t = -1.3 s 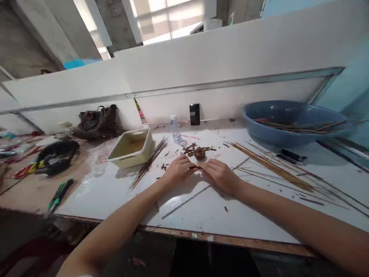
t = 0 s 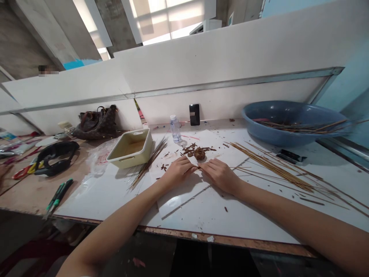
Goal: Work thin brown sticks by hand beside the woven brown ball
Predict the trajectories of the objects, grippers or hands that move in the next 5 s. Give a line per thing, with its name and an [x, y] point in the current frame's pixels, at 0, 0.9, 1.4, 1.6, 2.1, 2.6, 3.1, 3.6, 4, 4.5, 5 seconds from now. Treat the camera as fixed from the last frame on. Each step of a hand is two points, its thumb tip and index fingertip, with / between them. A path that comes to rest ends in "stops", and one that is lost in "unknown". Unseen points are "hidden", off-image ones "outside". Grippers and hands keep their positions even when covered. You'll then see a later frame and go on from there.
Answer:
left hand: [197, 169]/[195, 173] [197, 169]/[198, 169] [197, 170]/[199, 171] [197, 171]/[200, 172] [197, 169]/[199, 171] [198, 170]/[199, 170] [198, 172]/[200, 166] [195, 168]/[195, 166] [198, 170]/[198, 166] [198, 171]/[196, 172] [198, 172]/[198, 168]

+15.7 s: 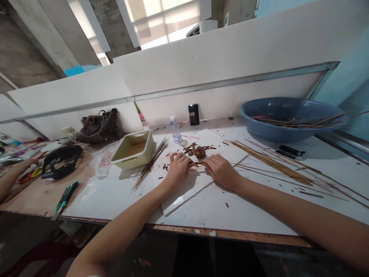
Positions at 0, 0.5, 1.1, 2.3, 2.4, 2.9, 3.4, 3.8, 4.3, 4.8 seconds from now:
thin stick coated with brown paste: [197, 163] [197, 161] [197, 160] [196, 176] [196, 179] [196, 179] [193, 185] [193, 181] [192, 179] [193, 182]
left hand: [192, 163]/[192, 166] [190, 162]/[191, 165] [191, 162]/[192, 160] [195, 184]/[194, 168] [196, 189]/[195, 173] [197, 187]/[193, 171] [205, 206]/[198, 181] [198, 194]/[194, 176] [194, 187]/[190, 173] [195, 196]/[191, 178]
right hand: [205, 165]/[201, 165] [205, 165]/[201, 163] [205, 165]/[201, 163] [193, 185]/[192, 170] [194, 190]/[192, 173] [194, 189]/[193, 173] [186, 206]/[190, 182] [188, 197]/[192, 177] [187, 193]/[191, 174] [189, 203]/[193, 179]

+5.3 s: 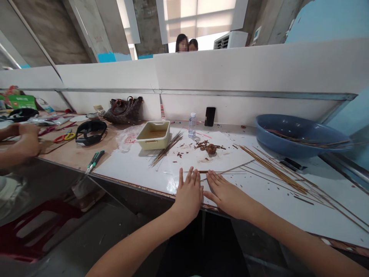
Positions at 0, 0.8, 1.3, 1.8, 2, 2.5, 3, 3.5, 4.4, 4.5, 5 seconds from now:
left hand: [203, 188]/[202, 174] [208, 185]/[205, 169] [203, 178]/[202, 166] [202, 176]/[201, 165] [203, 183]/[201, 170] [204, 186]/[202, 171] [209, 188]/[207, 170] [207, 186]/[204, 170] [205, 179]/[202, 165] [204, 182]/[202, 168] [204, 181]/[201, 169]
right hand: [204, 195]/[204, 176] [199, 186]/[202, 170] [198, 183]/[201, 167] [200, 182]/[202, 167] [202, 192]/[204, 172] [204, 190]/[205, 172] [201, 186]/[203, 171] [202, 186]/[201, 170] [202, 183]/[203, 167] [203, 187]/[204, 170] [204, 189]/[206, 170]

